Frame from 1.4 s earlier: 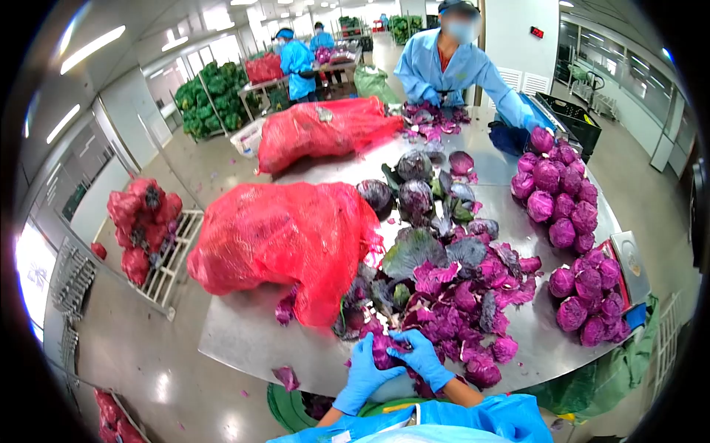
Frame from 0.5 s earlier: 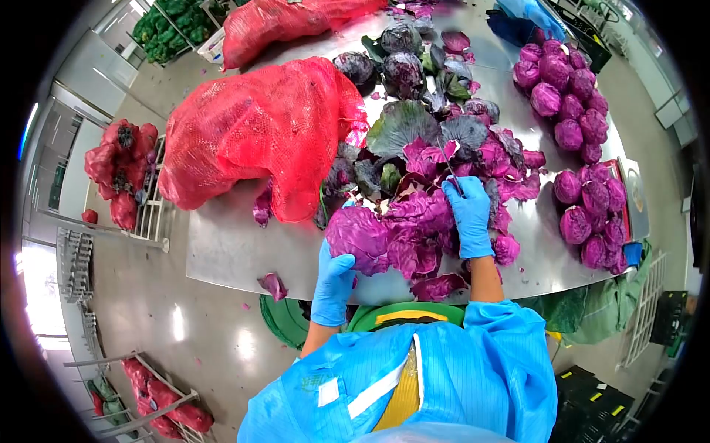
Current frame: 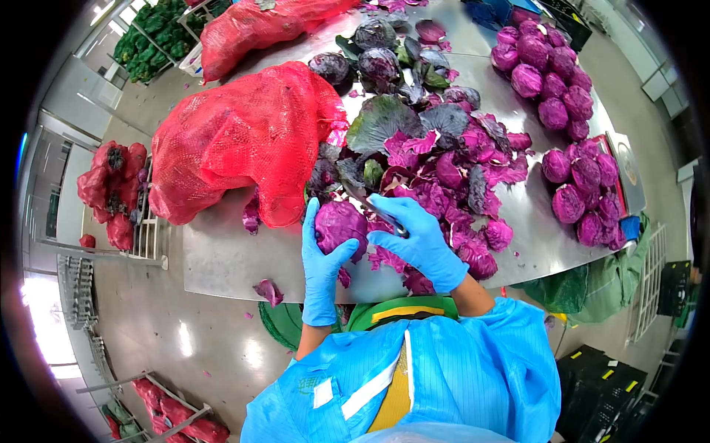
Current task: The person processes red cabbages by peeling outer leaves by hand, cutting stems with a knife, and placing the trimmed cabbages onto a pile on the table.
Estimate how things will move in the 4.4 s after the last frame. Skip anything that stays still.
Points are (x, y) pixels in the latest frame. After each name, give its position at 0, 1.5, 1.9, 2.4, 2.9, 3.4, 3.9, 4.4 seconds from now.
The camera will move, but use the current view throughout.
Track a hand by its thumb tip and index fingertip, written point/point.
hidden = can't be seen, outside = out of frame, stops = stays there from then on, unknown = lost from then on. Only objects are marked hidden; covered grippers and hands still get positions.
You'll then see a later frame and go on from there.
red cabbage head: (341, 227) (358, 235) (359, 234) (361, 223) (345, 210) (331, 183) (326, 185) (378, 200)
curved knife: (371, 208) (371, 231) (359, 234) (402, 216) (411, 212) (418, 204) (403, 194) hidden
left hand: (357, 242)/(315, 203) (383, 254)/(329, 205) (381, 255)/(335, 205) (387, 255)/(323, 201) (349, 240)/(345, 232) (354, 214)/(331, 165) (345, 199)/(307, 171) (356, 209)/(351, 173)
right hand: (371, 240)/(377, 198) (365, 252)/(374, 204) (377, 239)/(378, 206) (397, 228)/(378, 232) (395, 228)/(379, 220) (411, 200)/(394, 208) (386, 220)/(405, 187) (377, 234)/(385, 192)

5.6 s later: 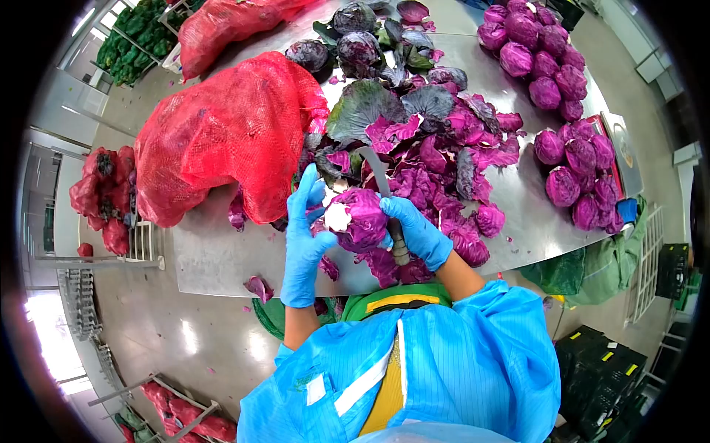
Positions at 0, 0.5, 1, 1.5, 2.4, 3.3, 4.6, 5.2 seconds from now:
red cabbage head: (357, 219) (340, 211) (343, 218) (348, 217) (352, 235) (348, 240) (350, 244) (340, 245)
curved knife: (385, 194) (394, 189) (359, 208) (377, 194) (364, 231) hidden (349, 225) (348, 230)
left hand: (345, 228)/(312, 174) (294, 208)/(339, 187) (366, 236)/(328, 192) (368, 231)/(325, 190) (371, 252)/(339, 224) (365, 256)/(323, 225) (369, 255)/(327, 226) (357, 265)/(320, 227)
right hand: (383, 198)/(374, 221) (383, 200)/(378, 205) (356, 236)/(355, 196) (371, 229)/(380, 207) (377, 238)/(378, 233) (366, 248)/(373, 248) (357, 233)/(354, 219) (372, 219)/(377, 181)

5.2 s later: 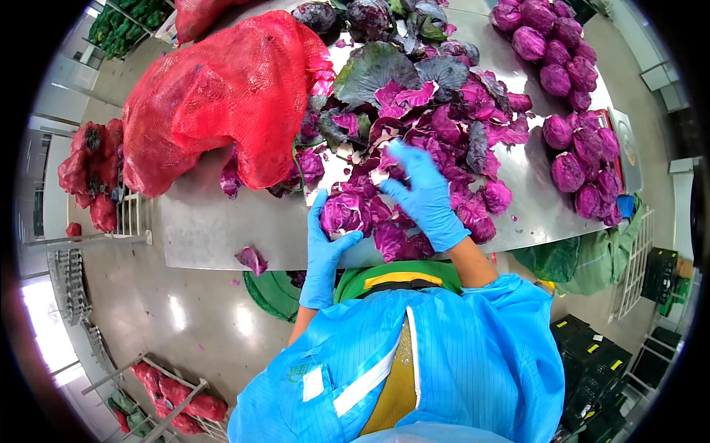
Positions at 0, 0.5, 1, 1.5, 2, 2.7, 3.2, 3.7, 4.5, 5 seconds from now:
red cabbage head: (344, 214) (351, 208) (348, 213) (347, 207) (355, 205) (358, 198) (369, 209) (369, 213) (362, 190) (360, 189)
curved knife: (354, 197) (353, 201) (376, 151) (345, 205) (352, 221) (377, 174) hidden hidden (364, 167) (366, 155)
left hand: (363, 236)/(323, 193) (360, 229)/(338, 182) (351, 240)/(331, 187) (347, 221)/(345, 181) (364, 222)/(352, 179) (370, 222)/(341, 182) (378, 236)/(355, 186) (382, 222)/(354, 186) (376, 210)/(346, 170) (377, 212)/(348, 170)
right hand: (382, 186)/(390, 144) (364, 211)/(362, 180) (391, 172)/(388, 152) (359, 212)/(346, 193) (372, 213)/(359, 186) (366, 210)/(382, 178) (366, 203)/(363, 173) (368, 168)/(376, 166) (361, 191)/(375, 174) (365, 184)/(374, 175)

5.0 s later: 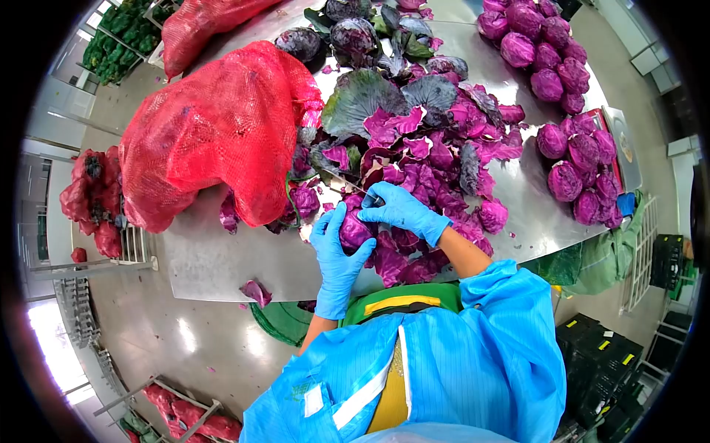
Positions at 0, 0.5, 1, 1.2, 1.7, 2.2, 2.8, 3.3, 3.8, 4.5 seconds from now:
red cabbage head: (354, 224) (349, 230) (338, 230) (344, 228) (342, 229) (353, 228) (354, 224) (354, 226) (353, 223) (352, 229)
curved knife: (357, 188) (349, 205) (352, 214) (350, 217) (355, 215) hidden hidden (373, 193) (362, 191) hidden
left hand: (372, 244)/(341, 207) (365, 247)/(332, 212) (353, 249)/(319, 213) (358, 243)/(328, 209) (345, 233)/(328, 207) (364, 232)/(346, 205) (360, 226)/(345, 207) (356, 226)/(336, 205) (357, 225)/(337, 208) (361, 231)/(345, 217)
right hand: (359, 219)/(367, 207) (366, 216)/(370, 209) (357, 234)/(358, 215) (362, 232)/(368, 223) (359, 243)/(353, 207) (367, 230)/(368, 210) (361, 231)/(368, 213) (374, 201)/(375, 190) (366, 228)/(369, 213) (365, 227)/(354, 213)

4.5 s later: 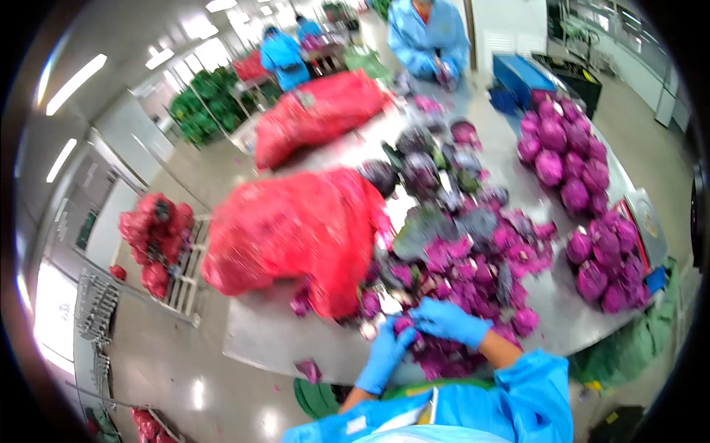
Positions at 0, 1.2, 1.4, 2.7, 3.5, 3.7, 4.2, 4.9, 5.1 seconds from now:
red cabbage head: (406, 329) (390, 340) (402, 338) (403, 346) (403, 336) (399, 338) (394, 331) (396, 315) (397, 317)
curved knife: hidden hidden hidden (472, 265) (420, 312) (416, 318) (417, 316) (418, 296) (423, 306)
left hand: (413, 331)/(401, 320) (371, 349)/(396, 316) (393, 343)/(400, 316) (410, 356)/(401, 327) (410, 347)/(392, 316) (409, 351)/(390, 318) (400, 341)/(377, 312) (407, 332)/(377, 295) (410, 333)/(367, 297)
right hand: (417, 327)/(410, 316) (448, 289)/(451, 279) (421, 330)/(417, 300) (466, 279)/(467, 255) (410, 332)/(413, 314) (407, 339)/(410, 327) (411, 332)/(411, 332) (408, 330)/(412, 293) (407, 329)/(412, 291)

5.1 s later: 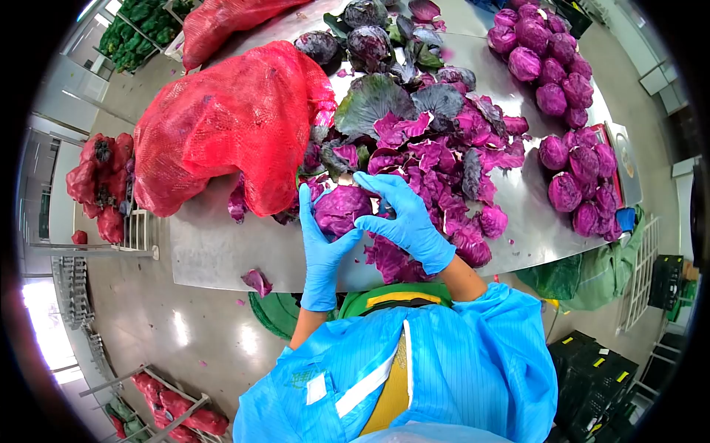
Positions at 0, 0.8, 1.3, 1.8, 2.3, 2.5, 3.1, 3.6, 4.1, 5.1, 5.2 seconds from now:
red cabbage head: (343, 212) (340, 218) (339, 221) (316, 215) (334, 216) (316, 213) (334, 216) (337, 218) (353, 225) stops
curved knife: (375, 196) (364, 198) (349, 222) (454, 170) (416, 185) (453, 164) (400, 169) (437, 184) (367, 228) (349, 256) (344, 241)
left hand: (361, 231)/(305, 187) (367, 244)/(314, 195) (366, 236)/(314, 200) (311, 229)/(291, 200) (328, 235)/(310, 200) (304, 233)/(304, 205) (349, 232)/(310, 195) (344, 240)/(318, 197) (367, 243)/(332, 202) (372, 246)/(333, 197) (367, 249)/(343, 205)
right hand: (357, 227)/(360, 176) (356, 230)/(374, 209) (365, 231)/(372, 222) (438, 195)/(451, 170) (377, 206)/(376, 183) (421, 177)/(424, 168) (362, 204)/(355, 183) (410, 191)/(419, 151) (379, 213)/(374, 203) (375, 235)/(362, 209) (369, 228)/(364, 207)

